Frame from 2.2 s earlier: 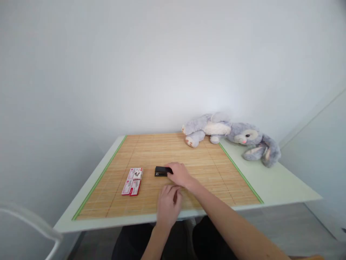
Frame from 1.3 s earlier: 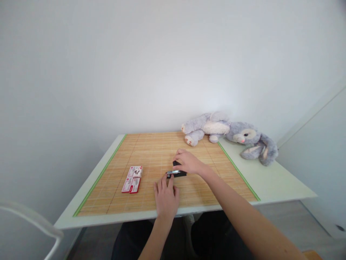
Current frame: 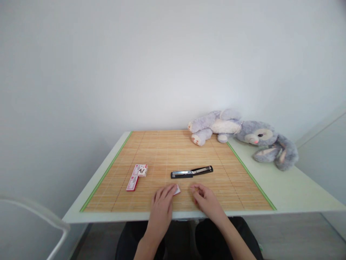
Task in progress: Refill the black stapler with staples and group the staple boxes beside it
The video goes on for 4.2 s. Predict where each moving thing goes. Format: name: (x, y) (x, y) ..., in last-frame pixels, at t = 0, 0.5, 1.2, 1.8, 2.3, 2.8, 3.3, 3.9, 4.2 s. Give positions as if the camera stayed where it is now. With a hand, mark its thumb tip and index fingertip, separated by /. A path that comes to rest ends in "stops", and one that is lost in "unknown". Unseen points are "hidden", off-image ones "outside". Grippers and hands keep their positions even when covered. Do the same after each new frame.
red and white staple box: (176, 190) (191, 189) (191, 188) (183, 189) (189, 188) (192, 188) (189, 190) stops
strip of silver staples: hidden hidden hidden (183, 185) (194, 186) (190, 188) (190, 188) (184, 175) (182, 174)
left hand: (170, 200)/(179, 187) (187, 194)/(190, 177) (175, 193)/(176, 186) (175, 193)/(176, 186) (175, 194)/(176, 186) (176, 194)/(177, 186) (182, 193)/(181, 185) (177, 181)/(175, 174) (178, 182)/(176, 174)
right hand: (191, 190)/(190, 189) (199, 185)/(200, 194) (196, 193)/(192, 181) (185, 185)/(185, 187) (195, 186)/(195, 188) (198, 193)/(198, 183) (193, 196)/(190, 185) (184, 178)/(183, 178) (183, 175)/(181, 176)

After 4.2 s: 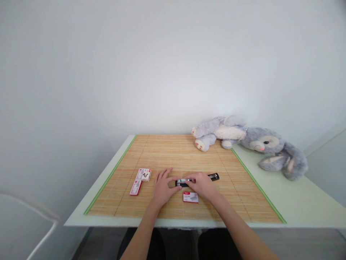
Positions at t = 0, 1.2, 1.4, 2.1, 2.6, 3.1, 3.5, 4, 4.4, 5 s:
black stapler: (197, 180) (197, 180) (195, 181) (190, 180) (185, 180) (183, 181) (196, 180) (201, 181) (200, 182) (196, 186)
red and white staple box: (190, 197) (190, 197) (190, 197) (190, 197) (190, 197) (190, 197) (190, 197) (190, 197) (186, 191) (189, 192)
left hand: (181, 188)/(179, 180) (180, 187)/(178, 180) (181, 187)/(178, 180) (180, 187)/(178, 180) (180, 187)/(178, 180) (180, 187)/(178, 180) (175, 183)/(177, 177) (187, 204)/(191, 189) (190, 199)/(190, 183) (195, 204)/(189, 186)
right hand: (187, 181)/(185, 181) (188, 185)/(185, 183) (206, 176)/(205, 170) (199, 176)/(200, 174) (183, 182)/(189, 180) (183, 186)/(183, 181) (200, 184)/(201, 183) (201, 185)/(203, 180) (199, 189)/(202, 180) (202, 200)/(199, 188)

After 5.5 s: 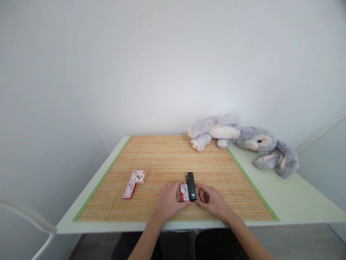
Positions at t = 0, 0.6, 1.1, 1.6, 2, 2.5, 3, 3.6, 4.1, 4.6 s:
red and white staple box: (134, 176) (134, 176) (134, 176) (177, 188) (183, 191) (185, 191) (185, 192) (185, 192) hidden hidden
red and white staple box: (129, 190) (129, 190) (129, 190) (129, 190) (129, 190) (129, 190) (129, 191) (176, 193) (184, 192) (186, 191)
left hand: (191, 205)/(185, 185) (137, 185)/(129, 178) (135, 179)/(129, 175) (180, 194)/(176, 183) (185, 195)/(182, 187) (185, 193)/(185, 188) (135, 192)/(122, 186) (180, 197)/(172, 187) (183, 193)/(180, 187) (183, 191)/(182, 187)

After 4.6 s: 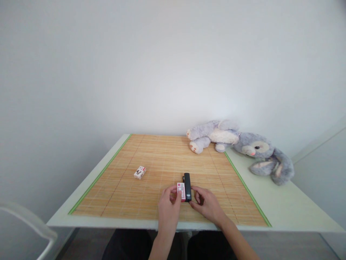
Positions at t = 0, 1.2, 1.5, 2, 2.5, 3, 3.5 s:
black stapler: (187, 187) (187, 187) (187, 187) (187, 187) (186, 187) (199, 187) (225, 187)
red and white staple box: (181, 191) (181, 191) (181, 191) (180, 191) (181, 191) (194, 189) (219, 189)
small white box with dark picture: (140, 173) (176, 176) (179, 177) (179, 177) (179, 179) (190, 178) (214, 177)
left hand: (179, 191)/(178, 187) (174, 173)/(174, 172) (177, 175)/(177, 173) (176, 175)/(177, 174) (184, 187)/(176, 175) (197, 191)/(185, 176) (220, 190)/(206, 173)
right hand: (192, 202)/(190, 190) (188, 205)/(191, 189) (187, 203)/(189, 190) (184, 202)/(188, 193) (186, 201)/(187, 192) (201, 201)/(202, 202) (225, 201)/(227, 200)

